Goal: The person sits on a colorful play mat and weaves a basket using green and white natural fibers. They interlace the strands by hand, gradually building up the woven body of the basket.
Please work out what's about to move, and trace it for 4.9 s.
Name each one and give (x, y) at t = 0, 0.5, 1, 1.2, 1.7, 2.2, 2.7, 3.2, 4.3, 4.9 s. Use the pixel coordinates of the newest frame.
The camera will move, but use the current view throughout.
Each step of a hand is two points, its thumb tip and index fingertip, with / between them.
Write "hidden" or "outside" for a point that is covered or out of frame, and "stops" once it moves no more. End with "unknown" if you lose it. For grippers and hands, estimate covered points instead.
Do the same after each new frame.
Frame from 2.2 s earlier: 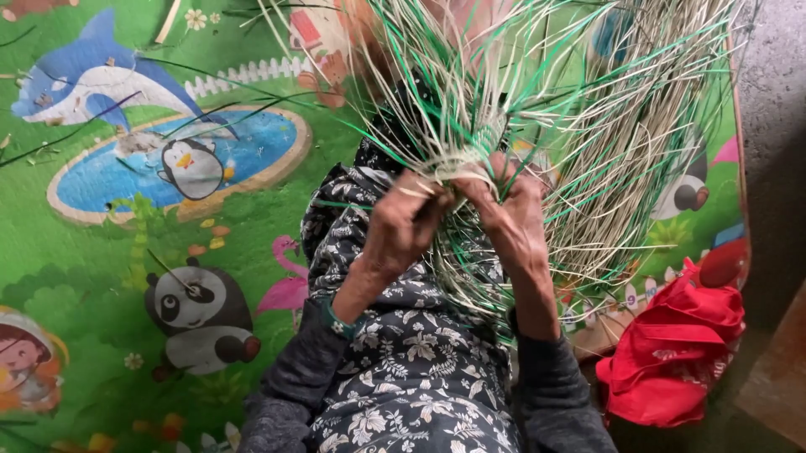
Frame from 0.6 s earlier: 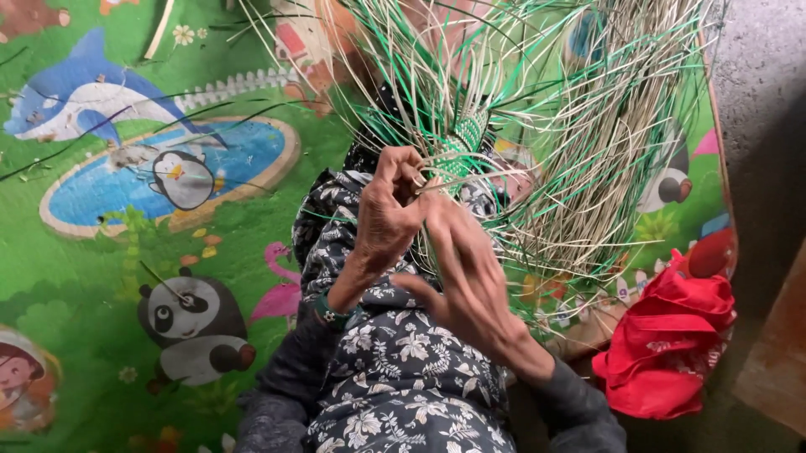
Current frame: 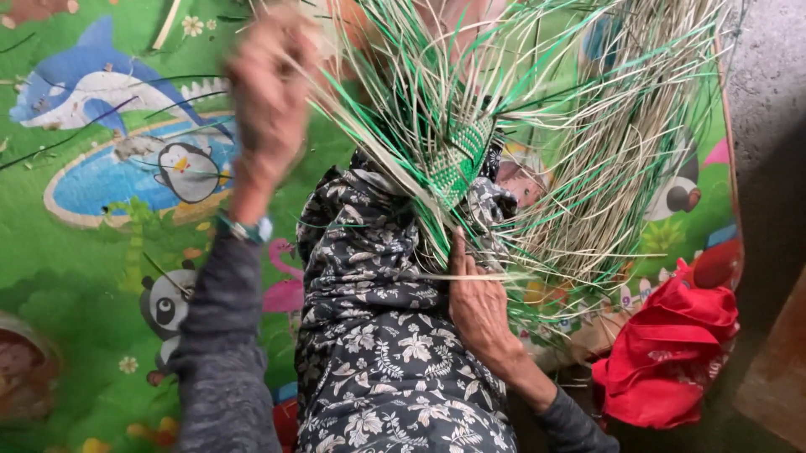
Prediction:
green and white partly woven basket: (458, 164) (465, 159) (473, 157) (467, 158) (457, 156) (456, 142) (461, 143) (445, 146) (446, 148) (456, 139)
left hand: (299, 31)/(309, 41) (314, 163)/(314, 162) (453, 193)/(439, 181) (447, 180)/(442, 176) (436, 176)/(429, 167) (424, 180)/(417, 171) (414, 186)/(411, 199) (395, 245)/(398, 236) (415, 185)/(414, 187) (418, 189)/(422, 192)
right hand: (472, 285)/(461, 232) (437, 289)/(471, 238) (420, 278)/(450, 233) (457, 268)/(475, 231) (505, 316)/(553, 242) (425, 186)/(414, 159) (389, 195)/(389, 189) (449, 214)/(446, 208) (462, 228)/(466, 232) (424, 177)/(422, 183)

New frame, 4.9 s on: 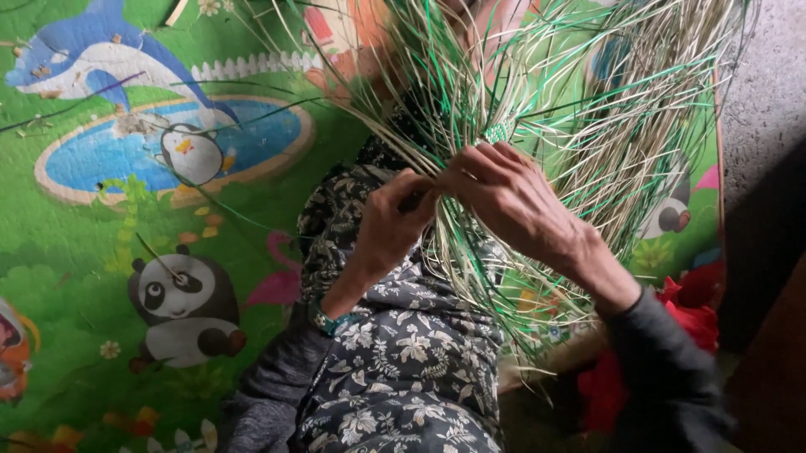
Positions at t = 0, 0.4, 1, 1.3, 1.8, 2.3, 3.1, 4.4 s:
right hand: (448, 185)/(447, 191) (442, 184)/(436, 182) (441, 182)/(441, 182) (443, 195)/(435, 195) (436, 185)/(431, 183) (455, 203)/(448, 203) (449, 196)/(455, 199) (460, 208)/(455, 199)

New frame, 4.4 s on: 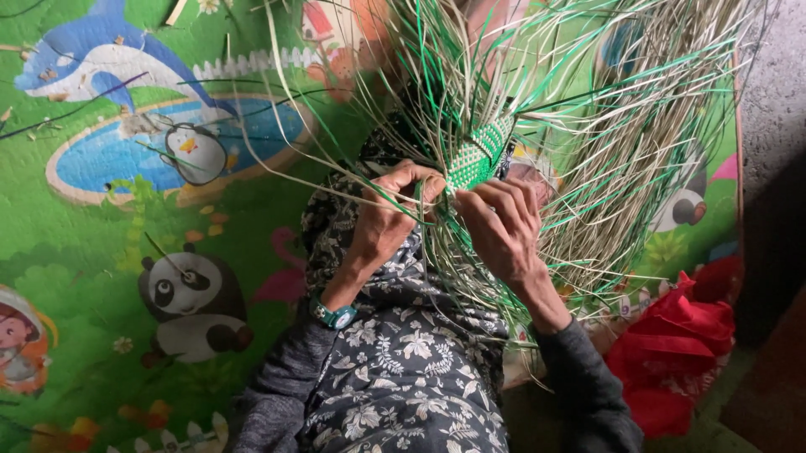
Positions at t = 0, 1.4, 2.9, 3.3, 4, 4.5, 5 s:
green and white partly woven basket: (476, 156) (481, 158) (475, 152) (466, 146) (489, 192) (438, 133) (441, 137)
left hand: (446, 183)/(444, 189) (453, 181)/(449, 191) (344, 162)/(389, 185) (380, 208)/(395, 215) outside (342, 152)/(343, 138) (409, 149)/(414, 162)
right hand: (462, 203)/(456, 194) (462, 215)/(464, 209) (496, 240)/(587, 198) (439, 243)/(478, 182) (465, 273)/(485, 227) (411, 230)/(435, 179) (411, 235)/(436, 185)

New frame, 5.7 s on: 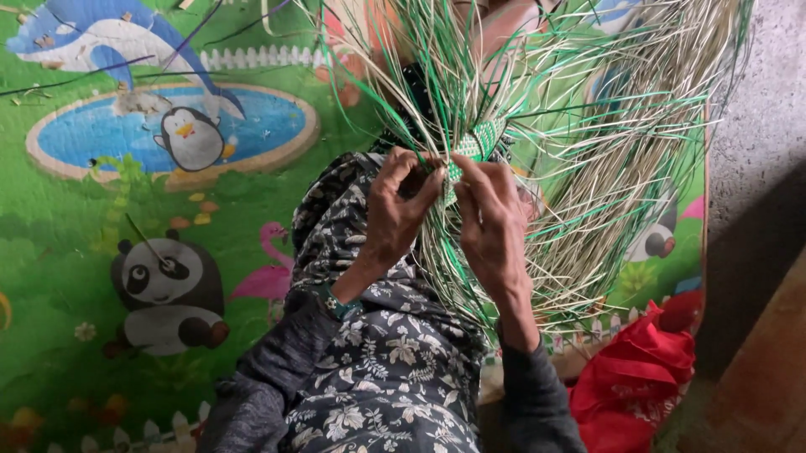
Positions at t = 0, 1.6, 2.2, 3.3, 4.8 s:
green and white partly woven basket: (471, 148) (474, 161) (471, 164) (482, 165) (479, 167)
left hand: (441, 172)/(436, 172) (425, 230)/(412, 219) (432, 182)/(432, 193) (442, 195)/(445, 205) (447, 200)/(454, 198)
right hand: (457, 189)/(454, 156) (447, 221)/(451, 218) (461, 204)/(468, 206) (459, 191)/(446, 183) (460, 186)/(449, 185)

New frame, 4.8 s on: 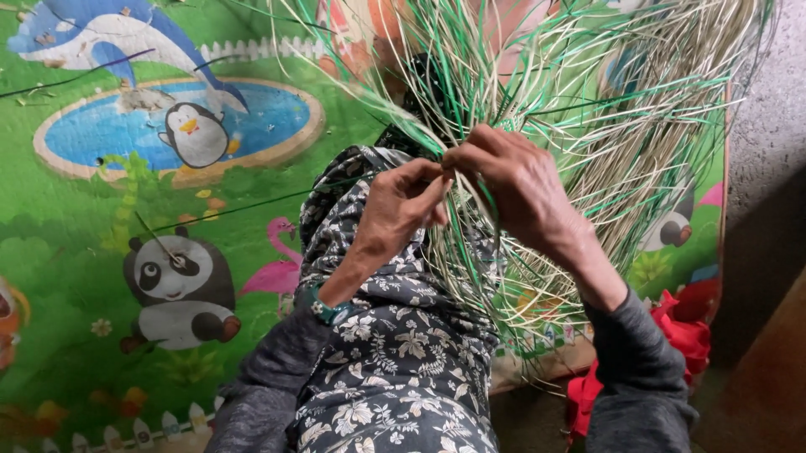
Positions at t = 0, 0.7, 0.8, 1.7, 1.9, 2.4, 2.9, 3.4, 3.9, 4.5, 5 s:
green and white partly woven basket: (481, 148) (482, 153) (484, 157) (491, 156) (489, 155) (480, 166) (490, 164) (481, 168) (484, 164) stops
left hand: (448, 184)/(455, 181) (445, 191)/(449, 188) (441, 193)/(445, 188) (440, 195)/(443, 192) (438, 193)/(444, 182) (443, 185)/(445, 187) (449, 201)/(451, 191) (449, 183)/(448, 181) (458, 188)/(454, 184) (456, 183)/(453, 181) (459, 197)/(452, 199)
right hand: (461, 169)/(450, 167) (460, 177)/(447, 172) (459, 178)/(452, 168) (457, 179)/(450, 185) (463, 179)/(458, 175) (462, 202)/(457, 206) (456, 181)/(459, 171) (471, 216)/(456, 212) (468, 193)/(462, 190) (473, 191)/(459, 189) (472, 169)/(465, 158)

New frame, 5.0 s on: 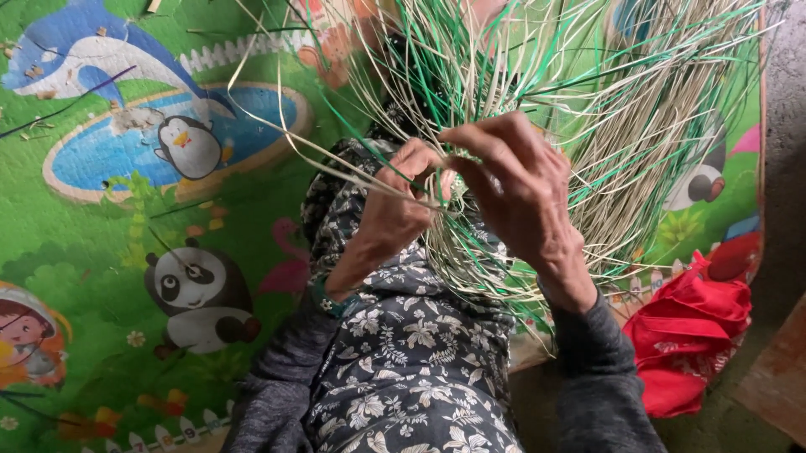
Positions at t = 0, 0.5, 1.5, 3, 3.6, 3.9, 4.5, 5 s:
green and white partly woven basket: (476, 141) (479, 140) (474, 144) (468, 93) (449, 122) (455, 112) (471, 126) (460, 129)
left hand: (452, 182)/(445, 185) (445, 171)/(440, 183) (451, 157)/(442, 143) (432, 137)/(428, 139) (410, 150)/(404, 148) (420, 144)/(415, 142) (425, 161)/(423, 174) (411, 213)/(414, 199)
right hand: (458, 153)/(447, 142) (463, 177)/(461, 169) (443, 228)/(470, 191) (449, 139)/(428, 106) (429, 163)/(415, 137) (442, 145)/(425, 120) (388, 171)/(388, 177) (466, 170)/(471, 174)

